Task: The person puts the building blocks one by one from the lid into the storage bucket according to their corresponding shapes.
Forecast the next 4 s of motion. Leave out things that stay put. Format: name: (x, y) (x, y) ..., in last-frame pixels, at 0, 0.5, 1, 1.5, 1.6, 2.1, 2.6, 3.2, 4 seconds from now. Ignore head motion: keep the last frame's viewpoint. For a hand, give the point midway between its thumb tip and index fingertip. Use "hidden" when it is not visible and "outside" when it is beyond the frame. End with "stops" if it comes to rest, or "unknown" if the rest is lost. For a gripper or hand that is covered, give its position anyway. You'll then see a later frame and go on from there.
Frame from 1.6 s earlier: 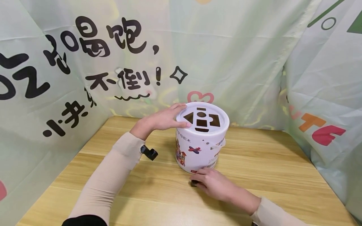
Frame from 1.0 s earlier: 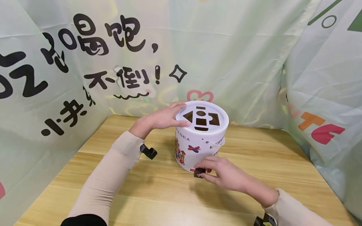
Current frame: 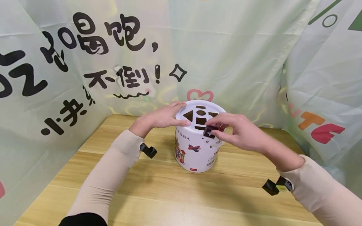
dark brown block: (210, 132) (209, 112) (206, 102) (202, 103) (202, 103) (200, 104) hidden hidden hidden
right hand: (213, 130) (212, 110) (209, 99) (205, 101) (204, 101) (202, 104) (208, 103) (219, 114) (223, 118)

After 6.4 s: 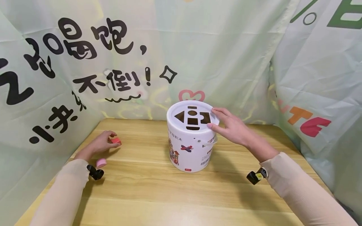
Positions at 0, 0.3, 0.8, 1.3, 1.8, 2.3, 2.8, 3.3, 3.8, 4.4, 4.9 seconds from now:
red cube block: (116, 141) (116, 142) (120, 137) (128, 130) (142, 117) (162, 111) (182, 110) (192, 116) (193, 119) hidden hidden
left hand: (120, 140) (120, 142) (123, 138) (131, 131) (145, 117) (165, 112) (185, 110) (195, 116) (196, 120) (190, 120) (173, 120)

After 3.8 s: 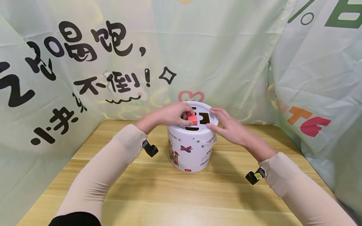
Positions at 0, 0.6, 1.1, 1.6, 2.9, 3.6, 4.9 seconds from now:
left hand: (195, 121) (189, 120) (172, 121) (155, 128) (112, 159) (107, 163) (107, 161)

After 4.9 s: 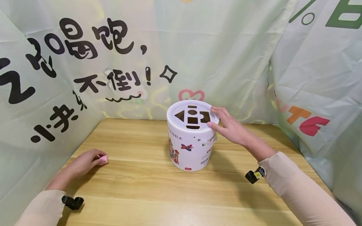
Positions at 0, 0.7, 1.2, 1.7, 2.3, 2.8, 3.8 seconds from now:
pink rounded block: (103, 159) (113, 155) (126, 145) (137, 133) (156, 117) (176, 111) (195, 124)
left hand: (108, 159) (117, 156) (130, 147) (140, 136) (160, 119) (179, 113) (200, 125)

